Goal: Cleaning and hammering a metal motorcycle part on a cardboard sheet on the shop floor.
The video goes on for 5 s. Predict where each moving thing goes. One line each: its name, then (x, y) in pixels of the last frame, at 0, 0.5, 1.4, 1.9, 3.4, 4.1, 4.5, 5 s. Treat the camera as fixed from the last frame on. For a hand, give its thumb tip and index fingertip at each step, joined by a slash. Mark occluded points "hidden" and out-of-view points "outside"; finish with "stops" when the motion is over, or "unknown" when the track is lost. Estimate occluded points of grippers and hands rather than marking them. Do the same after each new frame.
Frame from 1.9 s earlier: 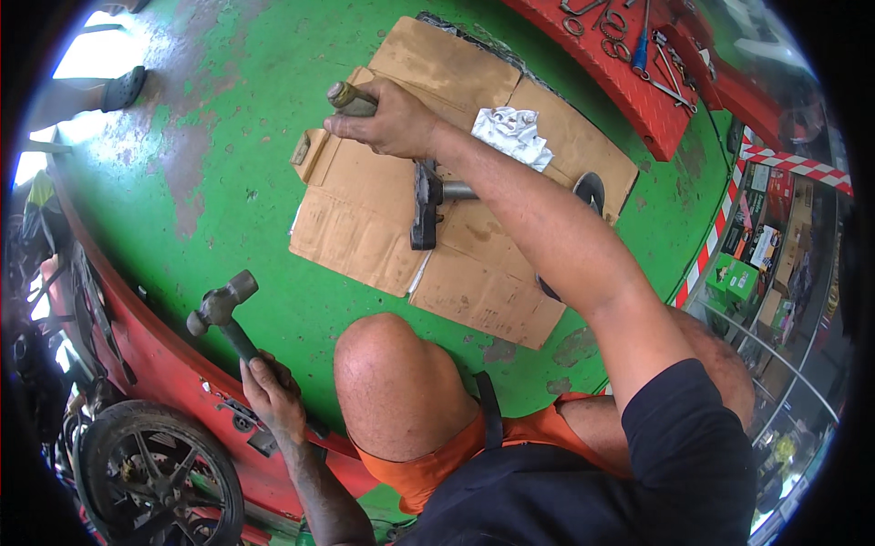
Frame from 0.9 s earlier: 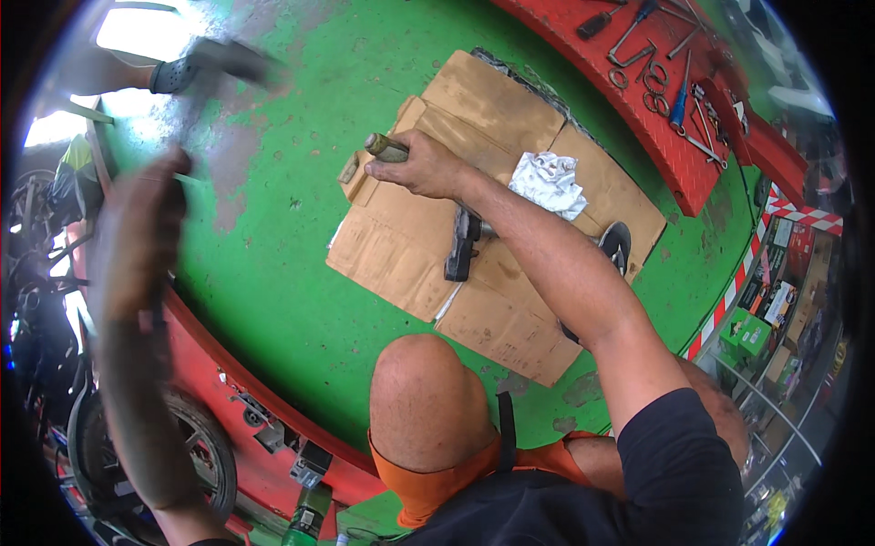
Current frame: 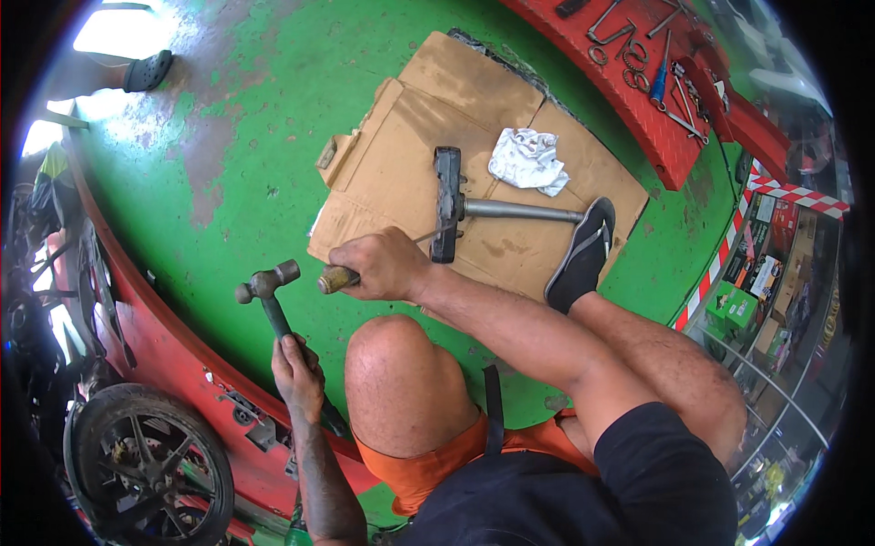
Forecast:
ball-peen hammer: (280, 325) (283, 338) hidden hidden (274, 332) (358, 237) (356, 245) (362, 239)
long screwdriver with yellowish handle: (372, 263) (370, 254) (388, 275) (388, 275) (429, 265) (539, 161) (514, 90) (533, 139)
right hand: (337, 288)/(346, 268) (335, 278)/(349, 258) (360, 299)/(360, 280) (362, 299)/(359, 280) (399, 286)/(404, 269) (521, 172)/(493, 164) (518, 107)/(496, 78) (534, 150)/(540, 128)

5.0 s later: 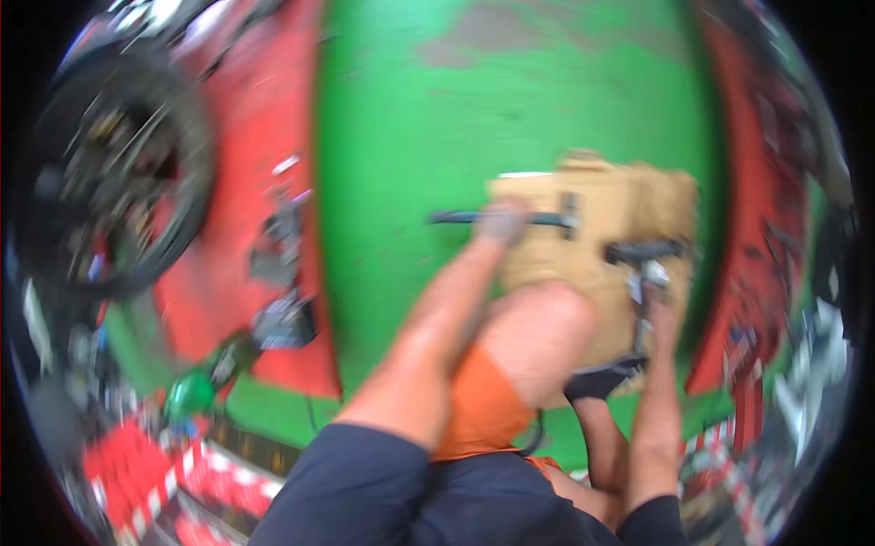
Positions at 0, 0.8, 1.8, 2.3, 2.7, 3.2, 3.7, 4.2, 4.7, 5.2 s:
ball-peen hammer: (526, 218) (532, 215) (521, 217) (524, 216) (518, 209) (520, 194) stops
long screwdriver with yellowish handle: (658, 281) (631, 321) (623, 314) (628, 292) (625, 281) (662, 229) (663, 242) (660, 242) (666, 255) (666, 272)
motorcycle steering stem with black yoke: (643, 270) (642, 275) (628, 272) (615, 278) (619, 271) (608, 280) stops
black motorcycle battery: (284, 324) (284, 324) (284, 324) (284, 324) (284, 324) (284, 324) (284, 298) (268, 216) (262, 207) (262, 207)
small black plastic cover: (271, 265) (271, 265) (271, 265) (271, 265) (271, 265) (271, 265) (271, 265) (271, 265) (236, 256) hidden
small metal bracket: (287, 222) (287, 222) (287, 222) (287, 222) (287, 222) (287, 222) (287, 222) (252, 158) stops
left hand: (517, 216)/(516, 217) (519, 226)/(512, 207) (509, 226)/(505, 211) (516, 214)/(514, 209) (517, 210)/(515, 200) (433, 264)/(417, 239) (273, 290)/(251, 299) (261, 205)/(235, 217) (239, 262)/(234, 262) (186, 231)/(184, 222)
right hand: (653, 288)/(666, 280) (621, 300)/(630, 296) (614, 295)/(623, 290) (609, 303)/(623, 279) (609, 289)/(618, 275) (647, 251)/(635, 222) (648, 256)/(642, 235) (644, 259)/(642, 238) (650, 259)/(648, 234) (651, 270)/(657, 252)

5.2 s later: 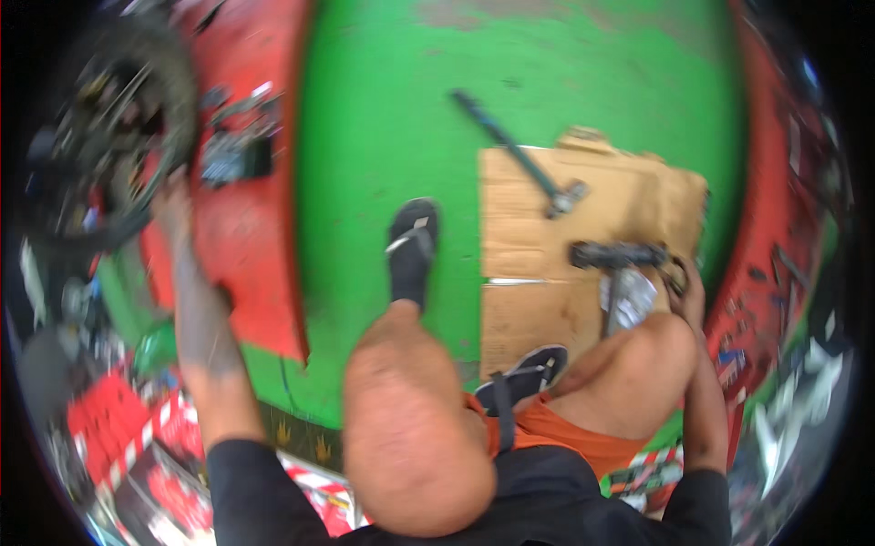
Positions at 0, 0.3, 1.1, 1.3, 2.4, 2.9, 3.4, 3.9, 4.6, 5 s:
ball-peen hammer: (528, 164) (528, 164) (528, 164) (523, 170) (514, 152) (503, 146) (502, 147) (502, 155) stops
long screwdriver with yellowish handle: (681, 284) (637, 330) (530, 346) (501, 379) (464, 380) (466, 385) (435, 382) (482, 386) (523, 378) (591, 276)
motorcycle steering stem with black yoke: (619, 270) (619, 270) (619, 270) (619, 270) (619, 270) (619, 270) (619, 270) (619, 270) (563, 299) (582, 324)
left hand: (178, 178)/(177, 170) (378, 175)/(385, 149) (471, 150)/(496, 143) (474, 143)/(495, 133) (469, 122)/(497, 106) (467, 121)/(494, 107) (467, 124)/(489, 112) (470, 131)/(487, 122) (486, 135)/(494, 132) (480, 126)/(496, 127)
right hand: (665, 279)/(675, 260) (617, 317)/(629, 303) (526, 320)/(544, 317) (507, 359)/(513, 373) (456, 366)/(463, 377) (452, 372)/(465, 381) (426, 371)/(436, 376) (482, 367)/(481, 371) (531, 347)/(537, 361) (591, 244)/(587, 257)

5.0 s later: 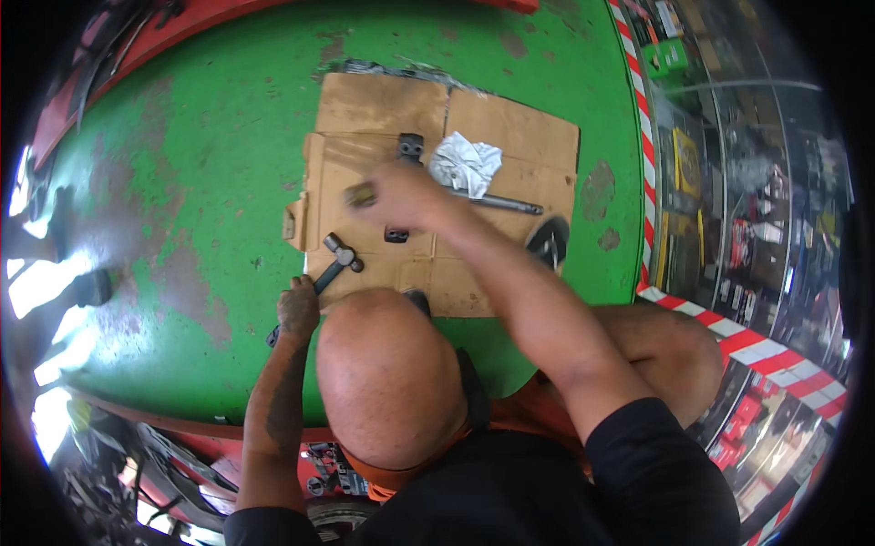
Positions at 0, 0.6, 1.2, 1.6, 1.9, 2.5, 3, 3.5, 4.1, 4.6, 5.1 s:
ball-peen hammer: (321, 283) (312, 293) (301, 312) (282, 333) (267, 336) (257, 309) (113, 429) (209, 347) (274, 331) (193, 409) (222, 361)
long screwdriver with yellowish handle: (390, 195) (343, 221) (350, 220) (350, 220) (349, 220) (346, 211) (344, 195) (342, 233) (346, 231) (343, 223) (352, 195)
left hand: (307, 297)/(304, 284) (303, 306)/(299, 292) (311, 326)/(308, 345) (293, 342)/(303, 359) (279, 342)/(292, 351) (270, 328)/(280, 322) (110, 392)/(122, 372) (221, 365)/(244, 357) (284, 350)/(300, 351) (190, 383)/(215, 374) (230, 376)/(251, 373)
right hand: (357, 210)/(375, 201) (308, 246)/(314, 231) (313, 245)/(321, 229) (312, 246)/(322, 230) (310, 244)/(320, 229) (310, 235)/(316, 217) (309, 208)/(314, 194) (309, 257)/(315, 242) (315, 247)/(322, 233) (313, 239)/(319, 225) (315, 211)/(323, 196)

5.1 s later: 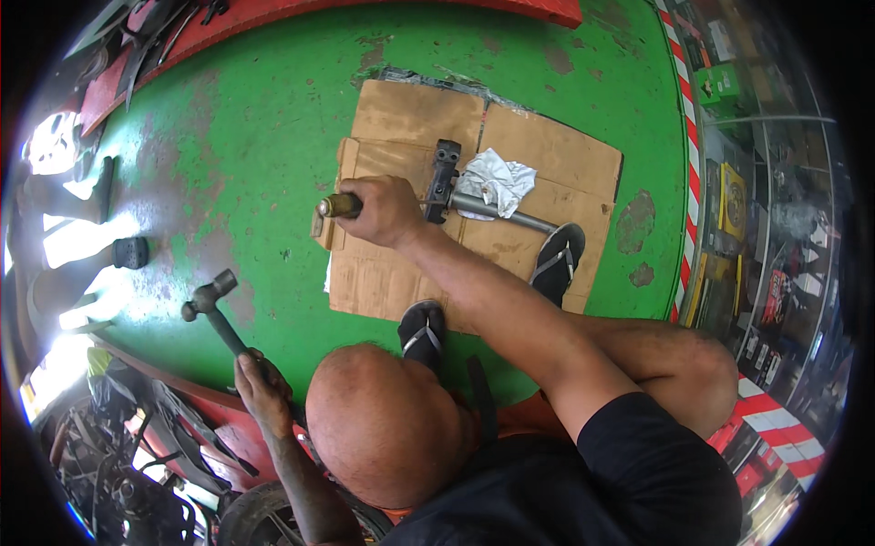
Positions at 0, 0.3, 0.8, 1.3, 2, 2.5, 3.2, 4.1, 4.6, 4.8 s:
ball-peen hammer: (234, 341) (260, 320) (266, 223) (272, 192) (170, 123) (214, 219) (350, 272) (347, 275) (342, 289) (314, 312)
long screwdriver with yellowish handle: (372, 205) (379, 180) (383, 166) (399, 131) (404, 131) (409, 146) (453, 222) (370, 235) stops
left hand: (239, 355)/(259, 355) (262, 333)/(281, 339) (262, 234)/(281, 252) (269, 199)/(287, 223) (174, 109)/(194, 113) (226, 234)/(246, 249) (354, 284)/(345, 293) (352, 280)/(346, 287) (345, 295)/(342, 307) (315, 325)/(329, 331)
right hand: (335, 216)/(345, 202) (341, 189)/(350, 177) (348, 170)/(356, 162) (360, 131)/(381, 135) (367, 135)/(385, 141) (366, 167)/(380, 160) (430, 244)/(424, 238) (335, 264)/(343, 247) (338, 263)/(339, 246) (336, 254)/(341, 239)

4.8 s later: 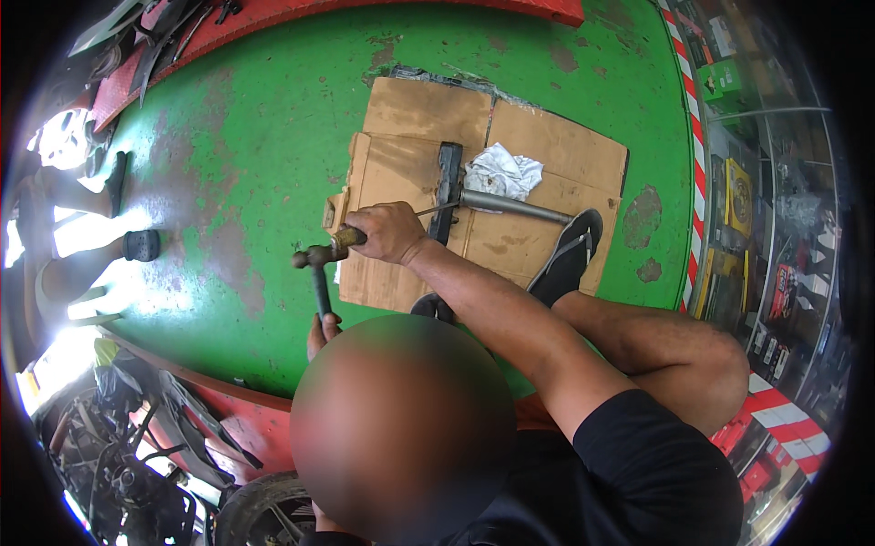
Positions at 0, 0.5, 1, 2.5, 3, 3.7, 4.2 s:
ball-peen hammer: (324, 300) (204, 325) (306, 300) (289, 179) (260, 150) (235, 255) (274, 290)
long screwdriver with yellowish handle: (383, 225) (378, 217) (377, 218) (402, 135) (390, 140) (384, 198) (387, 203)
left hand: (324, 313)/(338, 320) (212, 337)/(234, 337) (296, 319)/(317, 326) (282, 186)/(300, 210) (248, 143)/(263, 168) (230, 258)/(256, 264) (274, 301)/(295, 309)
right hand: (347, 243)/(352, 229) (345, 227)/(353, 214) (342, 231)/(353, 216) (365, 141)/(377, 138) (358, 150)/(370, 146) (349, 211)/(352, 193) (353, 217)/(354, 199)

